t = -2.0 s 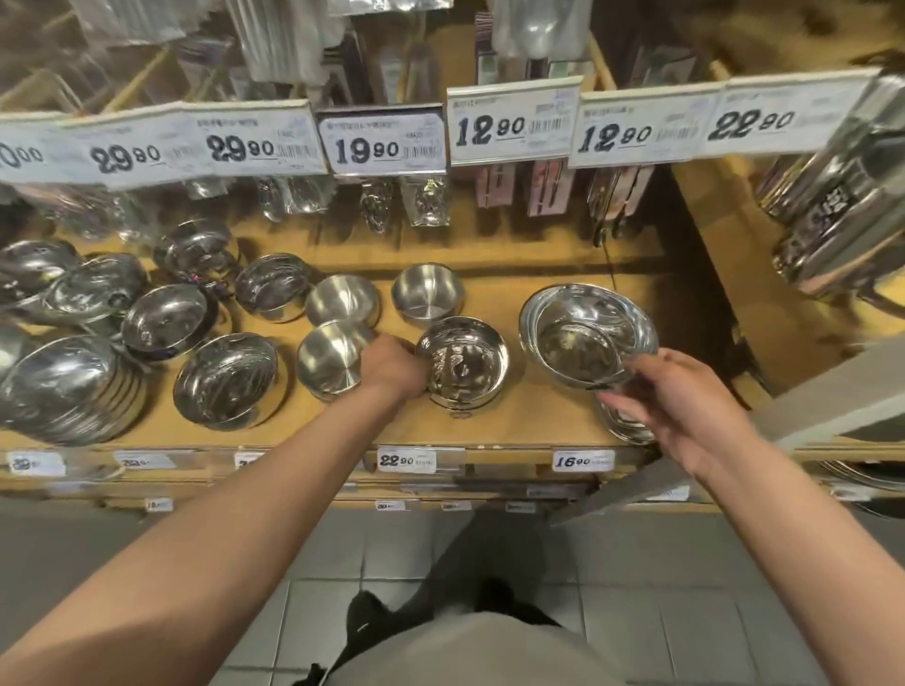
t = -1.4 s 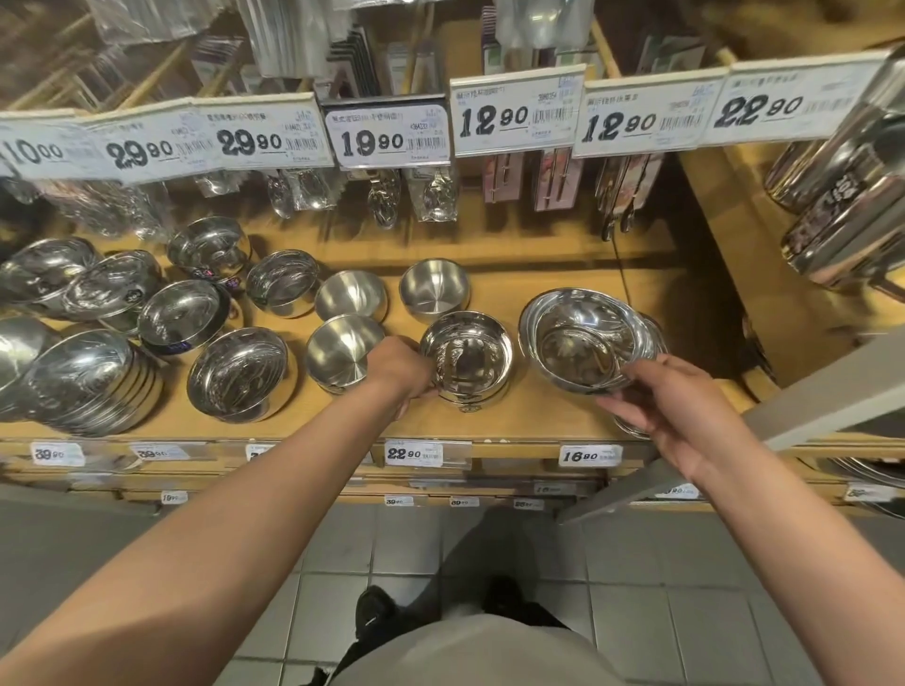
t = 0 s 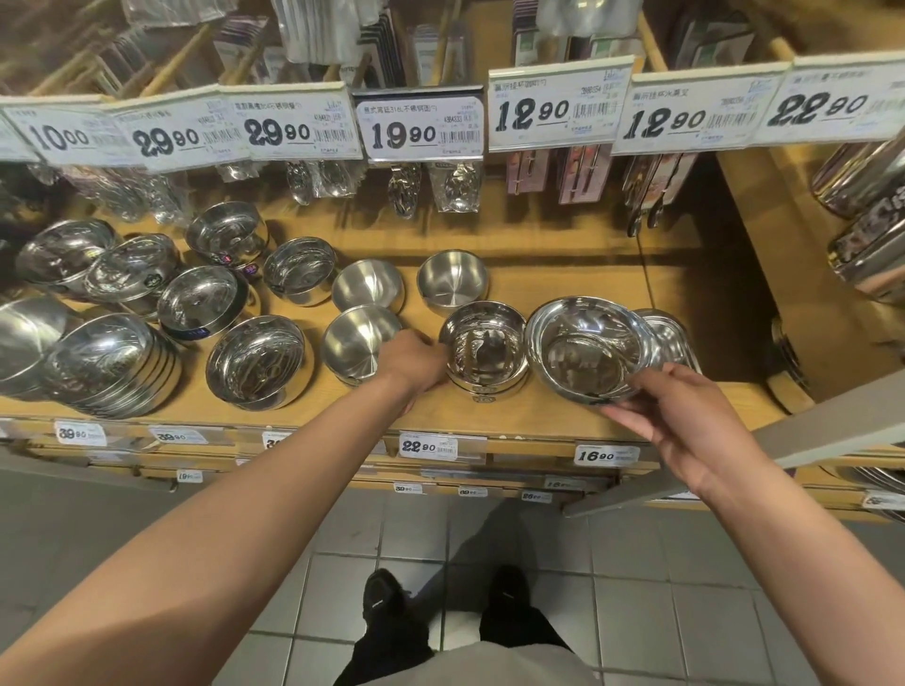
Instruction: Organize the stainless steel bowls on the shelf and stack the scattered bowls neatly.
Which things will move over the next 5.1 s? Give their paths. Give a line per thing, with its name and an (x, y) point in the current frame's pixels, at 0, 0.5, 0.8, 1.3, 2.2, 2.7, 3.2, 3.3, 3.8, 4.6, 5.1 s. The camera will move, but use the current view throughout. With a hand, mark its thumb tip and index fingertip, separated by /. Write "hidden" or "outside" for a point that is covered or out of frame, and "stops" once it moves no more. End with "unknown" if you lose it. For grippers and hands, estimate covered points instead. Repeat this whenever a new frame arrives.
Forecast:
wide-rimmed shiny steel bowl: (591, 348) (358, 309) (114, 336) (38, 341) (82, 351) (89, 353) (81, 354) stops
wide-rimmed shiny steel bowl: (133, 267) (133, 267) (133, 267) (133, 267) (133, 267) (133, 267) (133, 267) (133, 267) (133, 269) (110, 272) (117, 290)
wide-rimmed shiny steel bowl: (65, 252) (65, 252) (65, 252) (65, 252) (65, 252) (65, 252) (65, 252) (65, 252) (65, 252) (67, 256) (83, 255)
left hand: (447, 345)/(446, 359) (192, 374)/(196, 376) outside outside (50, 348)/(58, 353) (59, 351)/(62, 346) (0, 303)/(2, 305) outside outside (29, 254)/(31, 260) (45, 268)/(35, 257)
right hand: (623, 379)/(631, 377) (401, 334)/(402, 327) (160, 364)/(178, 349) (68, 356)/(99, 347) (121, 363)/(135, 337) (127, 361)/(153, 339) (103, 319)/(132, 307) (102, 295)/(128, 293) (139, 274)/(155, 282) (119, 289)/(127, 269) (123, 310)/(137, 294)

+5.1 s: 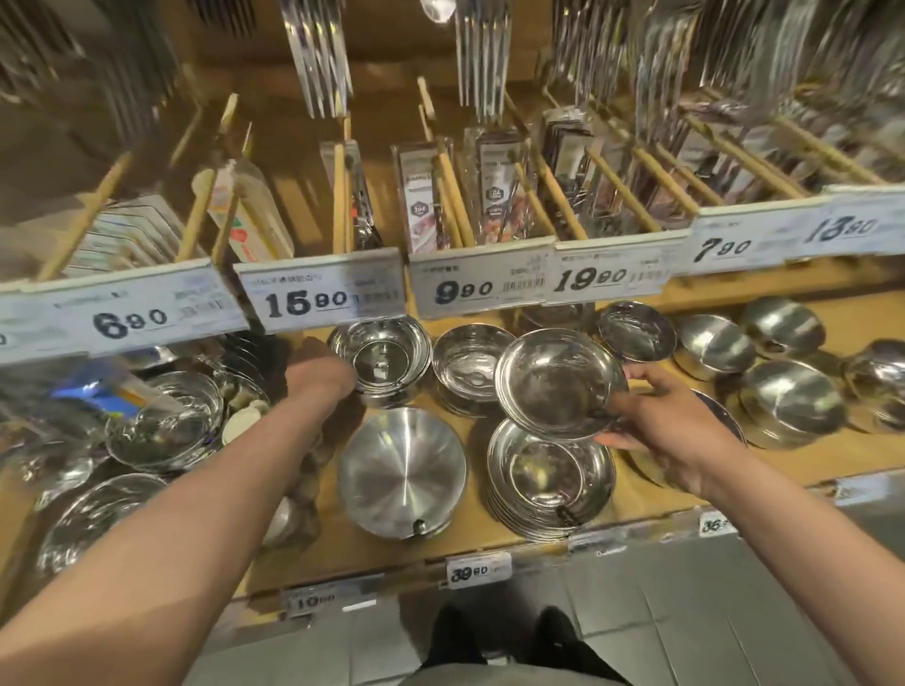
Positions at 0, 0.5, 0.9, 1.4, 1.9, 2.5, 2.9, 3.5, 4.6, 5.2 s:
wide-rimmed shiny steel bowl: (560, 383) (591, 375) (609, 377) (678, 413) (690, 424) (700, 442) (694, 441) (678, 441) (550, 444) (545, 448)
wide-rimmed shiny steel bowl: (379, 352) (382, 356) (439, 381) (535, 440) (548, 459) (547, 460) (548, 460) (547, 459) hidden hidden
left hand: (341, 374)/(316, 363) (339, 352)/(335, 355) (394, 399)/(393, 388) (502, 464)/(500, 459) (506, 479)/(505, 475) (499, 483)/(509, 473) (511, 485)/(513, 471) (491, 455)/(473, 444) (500, 453)/(505, 453) (500, 447)/(495, 452)
right hand: (598, 405)/(601, 384) (626, 400)/(633, 380) (650, 405)/(658, 386) (722, 449)/(721, 432) (734, 457)/(748, 448) (744, 475)/(760, 465) (742, 471)/(753, 460) (724, 473)/(738, 456) (613, 461)/(618, 446) (614, 458)/(614, 457)

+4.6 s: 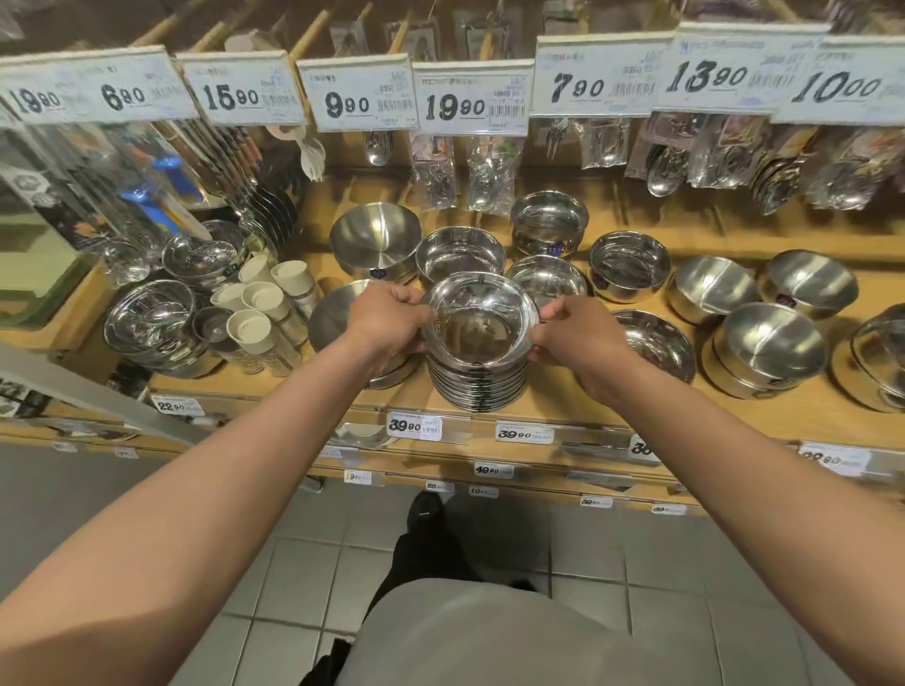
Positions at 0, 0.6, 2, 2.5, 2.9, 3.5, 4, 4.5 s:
left hand: (432, 314)/(434, 313) (436, 312)/(433, 318) (433, 320)/(435, 322) stops
right hand: (530, 341)/(536, 327) (534, 340)/(536, 341) (526, 328)/(524, 329) (528, 321)/(525, 322) (520, 315)/(526, 326) (513, 314)/(520, 315) (516, 321)/(525, 326) (515, 323)/(520, 332)

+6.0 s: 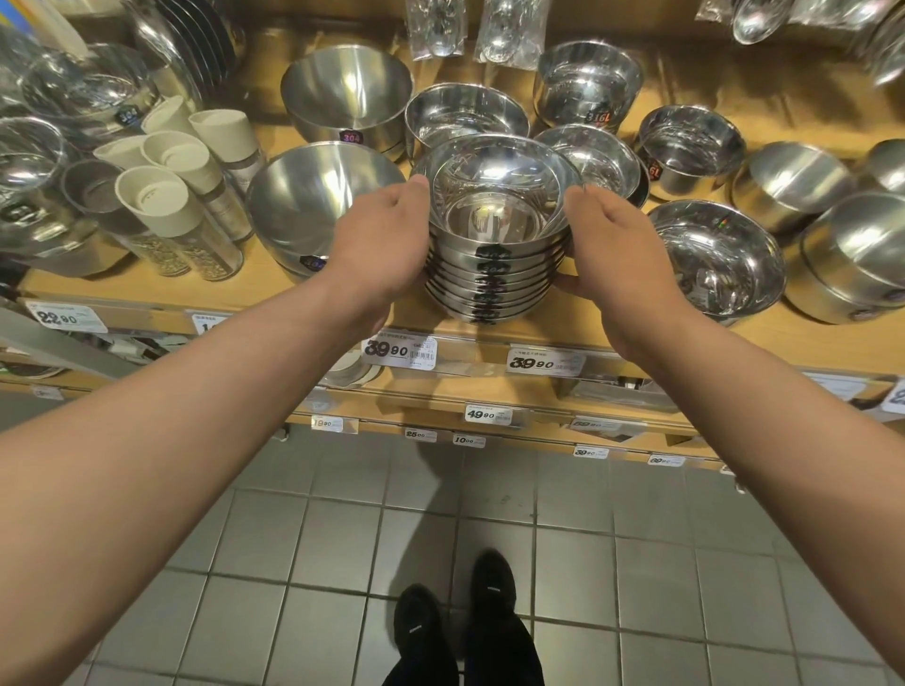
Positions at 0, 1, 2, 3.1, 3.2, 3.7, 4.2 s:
left hand: (420, 171)/(438, 214) (425, 163)/(444, 218) (418, 237)/(453, 255) (165, 232)/(190, 226) (195, 221)/(219, 215) (398, 78)/(413, 86) (387, 55)/(402, 60)
right hand: (569, 189)/(562, 229) (561, 184)/(539, 195) (550, 223)/(529, 229) (632, 232)/(607, 248) (673, 216)/(637, 227) (781, 130)/(752, 147) (635, 157)/(643, 167)

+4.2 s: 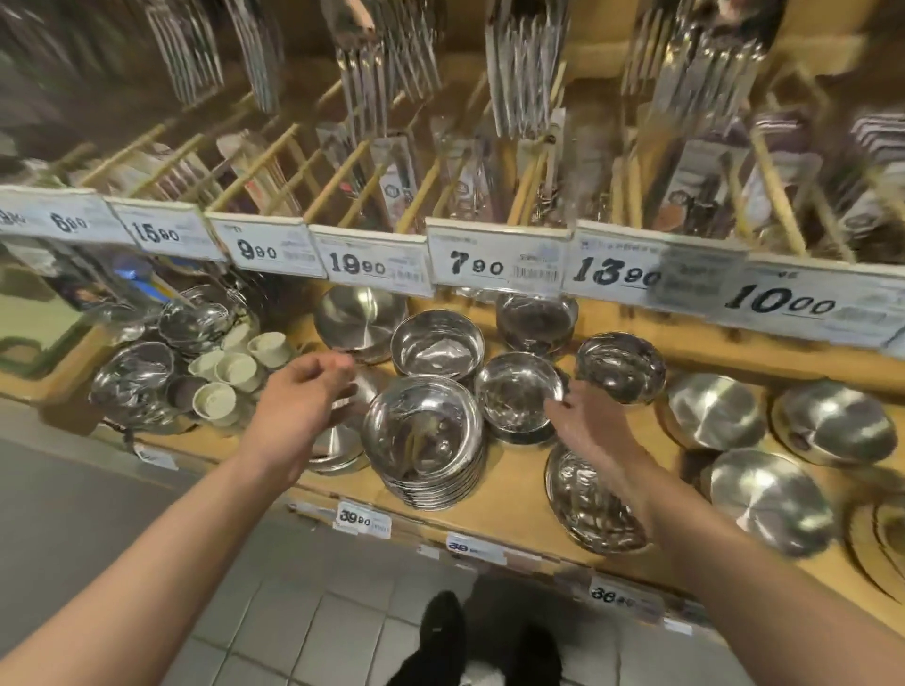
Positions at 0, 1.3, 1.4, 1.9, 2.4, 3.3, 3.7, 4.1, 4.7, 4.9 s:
small shiny steel bowl: (519, 390) (560, 393) (563, 391) (579, 366) (636, 386) (801, 502) (807, 501) (812, 502) (799, 518) (806, 520)
medium straight-sided shiny steel bowl: (437, 347) (442, 346) (441, 344) (426, 318) (479, 313) (610, 460) (607, 463) (615, 467) stops
left hand: (347, 362)/(356, 365) (412, 350)/(398, 332) (407, 346)/(396, 332) (391, 303)/(385, 308) (431, 321)/(434, 315) (564, 486)/(556, 460) (564, 493)/(554, 448) (574, 493)/(575, 482) (575, 492)/(568, 470) (573, 489)/(563, 463)
right hand: (548, 399)/(551, 410) (577, 422)/(582, 412) (579, 421)/(585, 411) (586, 400)/(599, 391) (657, 432)/(652, 424) (836, 548)/(830, 529) (849, 552)/(837, 531) (855, 557)/(833, 525) (843, 578)/(823, 549) (849, 576)/(830, 547)

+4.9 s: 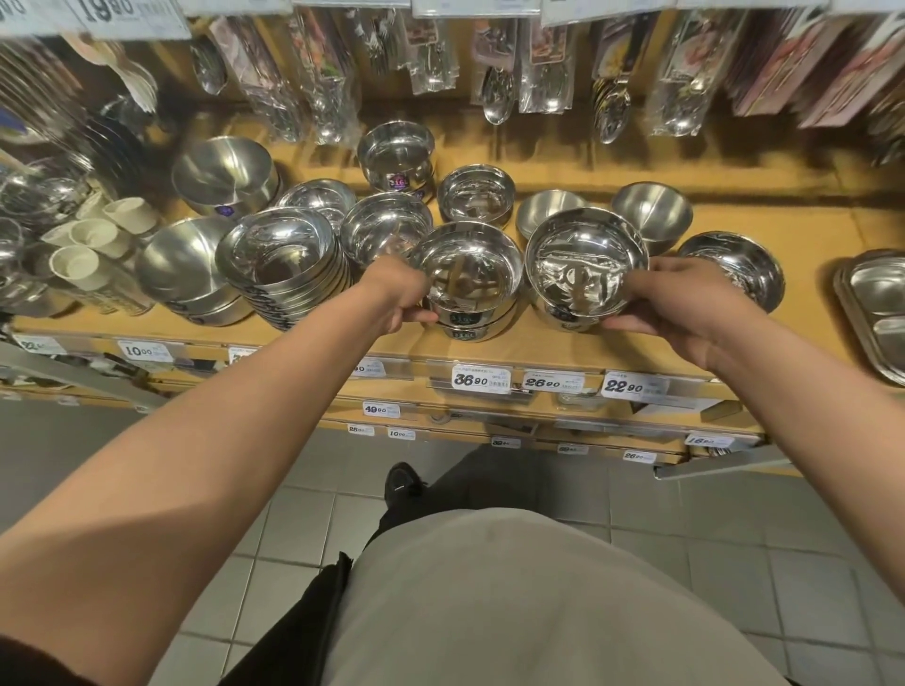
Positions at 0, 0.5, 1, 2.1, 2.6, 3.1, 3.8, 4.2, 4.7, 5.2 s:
small shiny steel bowl: (587, 263) (607, 252) (642, 229) (785, 223) (763, 250) (750, 255) stops
left hand: (424, 290)/(421, 278) (438, 288)/(434, 277) (430, 217)/(422, 215) (719, 230)/(706, 246) (708, 260)/(709, 270) (691, 258)/(705, 267) (684, 259)/(700, 269) (684, 260)/(699, 270) (638, 212)/(640, 217) (545, 206)/(546, 214)
right hand: (608, 291)/(604, 281) (634, 278)/(625, 280) (674, 261)/(670, 259) (832, 231)/(822, 228) (796, 257)/(784, 256) (780, 267)/(771, 256) (780, 267)/(766, 252) (776, 268)/(768, 252) (836, 194)/(816, 209) (690, 201)/(692, 211)

